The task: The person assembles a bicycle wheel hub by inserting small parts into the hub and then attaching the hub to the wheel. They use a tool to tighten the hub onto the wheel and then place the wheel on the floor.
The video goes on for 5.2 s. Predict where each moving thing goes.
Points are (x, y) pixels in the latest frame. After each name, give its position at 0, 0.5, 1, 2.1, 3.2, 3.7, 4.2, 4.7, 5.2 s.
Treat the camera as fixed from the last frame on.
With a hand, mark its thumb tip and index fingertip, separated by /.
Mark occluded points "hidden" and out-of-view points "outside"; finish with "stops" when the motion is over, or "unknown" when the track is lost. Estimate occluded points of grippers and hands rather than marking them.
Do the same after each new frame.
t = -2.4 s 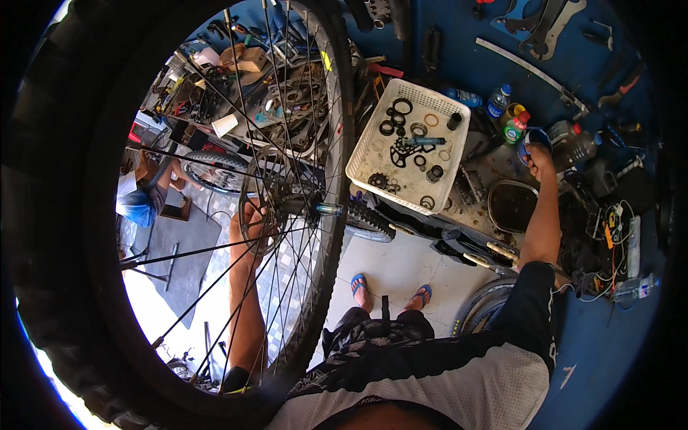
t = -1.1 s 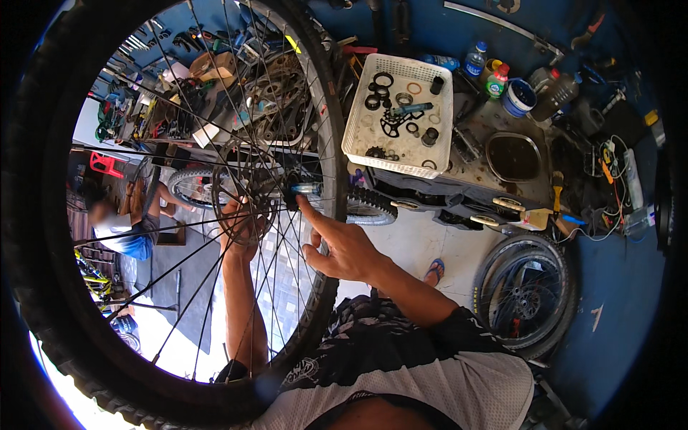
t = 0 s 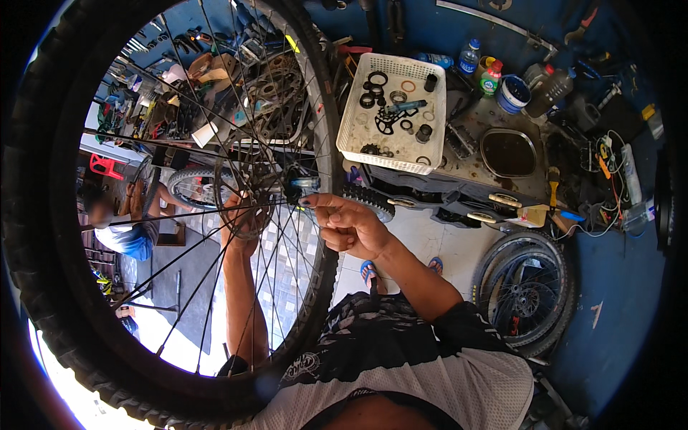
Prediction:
black splined freehub body: hidden hidden hidden (340, 183) (315, 184) (302, 185) (297, 181) (294, 182) (302, 182)
left hand: (243, 208)/(249, 193) (247, 201)/(249, 191) (243, 202)/(248, 194) (245, 191)/(241, 187) (243, 194)/(242, 191) (238, 194)/(242, 191) (234, 193)/(234, 192) (232, 188)/(235, 187) (241, 192)/(240, 192)
right hand: (331, 224)/(305, 193) (320, 223)/(302, 191) (335, 219)/(318, 191) (339, 202)/(340, 170) (312, 197)/(323, 177) (306, 171)/(326, 203) (288, 187)/(323, 194) (307, 189)/(304, 167) (288, 192)/(299, 169)

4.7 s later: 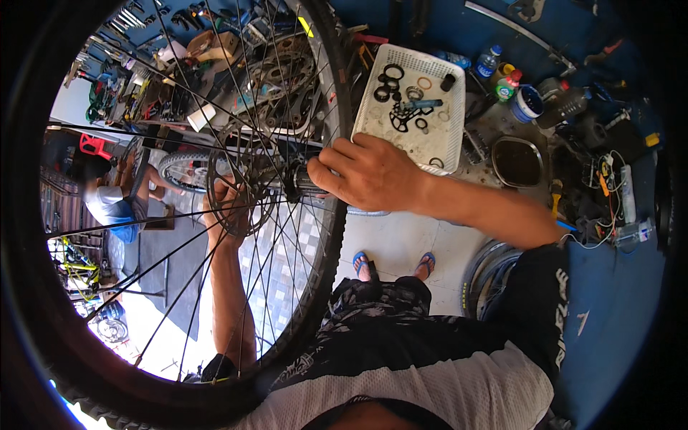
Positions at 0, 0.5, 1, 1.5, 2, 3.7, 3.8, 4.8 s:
left hand: (233, 181)/(237, 179) (243, 185)/(243, 186) (243, 184)/(246, 190) (240, 186)/(242, 190) (240, 185)/(241, 192) (240, 190)/(239, 197) (238, 190)/(238, 196) (239, 188)/(239, 189)
right hand: (323, 189)/(321, 165) (301, 192)/(314, 166) (300, 194)/(317, 167) (304, 195)/(315, 167) (303, 196)/(311, 165) (299, 208)/(295, 177) (299, 207)/(295, 173) (299, 198)/(287, 163)

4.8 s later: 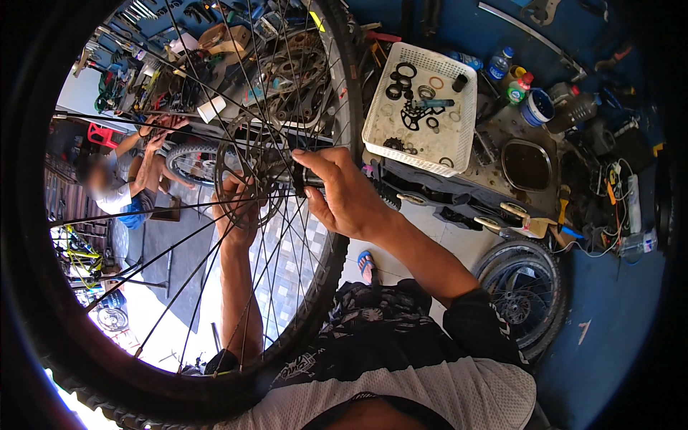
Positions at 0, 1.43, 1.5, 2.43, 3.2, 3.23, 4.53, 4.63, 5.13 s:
left hand: (248, 180)/(248, 181) (247, 178)/(248, 189) (247, 179)/(247, 191) (249, 178)/(249, 193) (249, 183)/(249, 195) (249, 182)/(249, 194) (250, 178)/(250, 194) (250, 179)/(250, 194) (249, 180)/(250, 185)
right hand: (309, 191)/(298, 156) (325, 160)/(326, 157) (322, 164)/(326, 152) (320, 189)/(305, 167) (309, 197)/(316, 162) (309, 195)/(317, 162) (311, 194)/(314, 164) (312, 194)/(313, 164) (322, 192)/(312, 181)

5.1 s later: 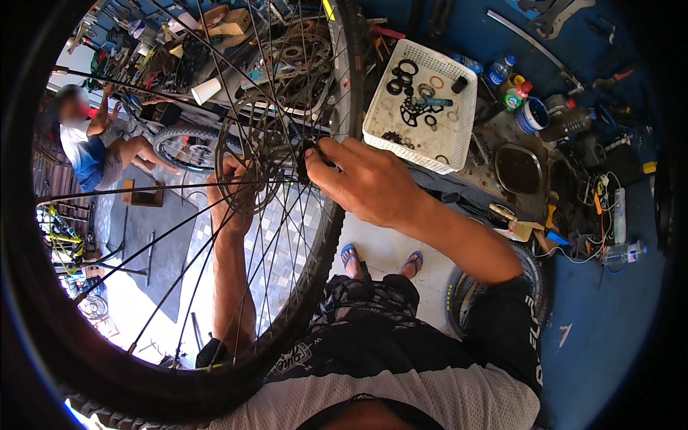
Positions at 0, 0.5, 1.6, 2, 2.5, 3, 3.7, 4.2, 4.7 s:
right hand: (324, 179)/(317, 167) (333, 171)/(315, 168) (326, 175)/(312, 165) (330, 175)/(313, 175) (332, 188)/(314, 177) (331, 188)/(362, 162) (338, 188)/(340, 150) (338, 192)/(313, 149) (335, 195)/(311, 148)

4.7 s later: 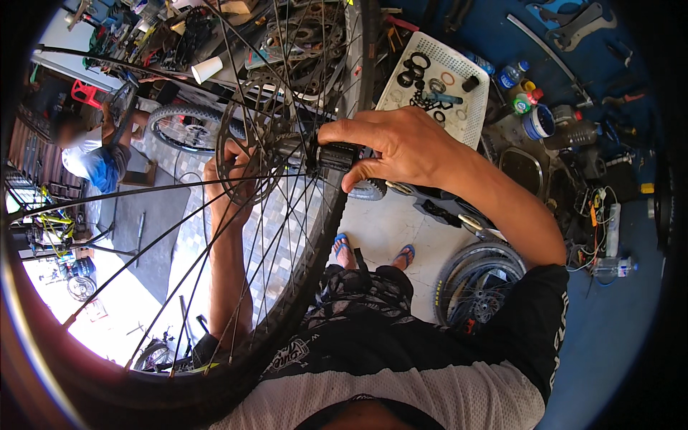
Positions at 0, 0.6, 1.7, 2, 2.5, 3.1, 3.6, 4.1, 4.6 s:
right hand: (345, 190)/(323, 138) (355, 168)/(330, 166) (348, 184)/(322, 134) (340, 189)/(324, 144) (340, 185)/(329, 150) (351, 173)/(323, 166) (344, 182)/(333, 128) (345, 188)/(324, 133) (348, 167)/(326, 148)

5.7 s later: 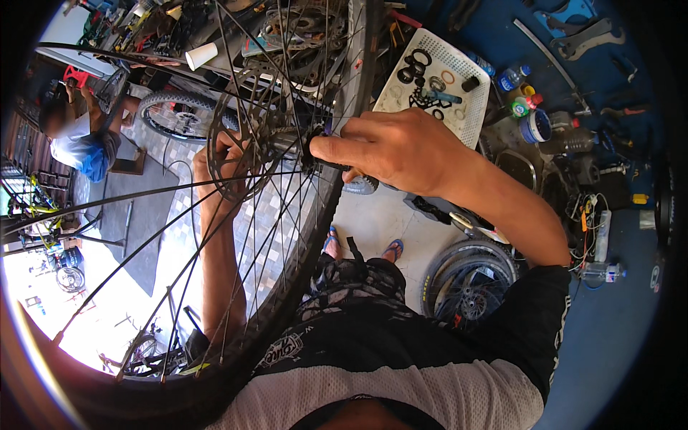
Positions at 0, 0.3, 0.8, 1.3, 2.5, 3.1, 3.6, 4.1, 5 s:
bicycle wheel with knobby tire and disc rotor: (263, 139) (262, 139) (260, 140) (261, 140) (258, 140) (260, 137) (243, 132) (238, 118) (249, 126)
black splined freehub body: (331, 160) (335, 156) (335, 153) (337, 153) (326, 158) (335, 146) (286, 149) (275, 128) (295, 141)
left hand: (242, 141)/(242, 151) (242, 142)/(243, 151) (241, 143)/(242, 148) (241, 143)/(243, 150) (240, 143)/(239, 152) (238, 148)/(234, 152) (216, 144)/(216, 141) (172, 126)/(184, 106) (82, 186)/(115, 122)
right hand: (348, 160)/(314, 154) (349, 170)/(328, 135) (341, 190)/(340, 109) (338, 188)/(345, 106) (345, 163)/(328, 145) (345, 153)/(332, 155) (336, 182)/(344, 125) (365, 220)/(374, 219) (381, 240)/(386, 239)

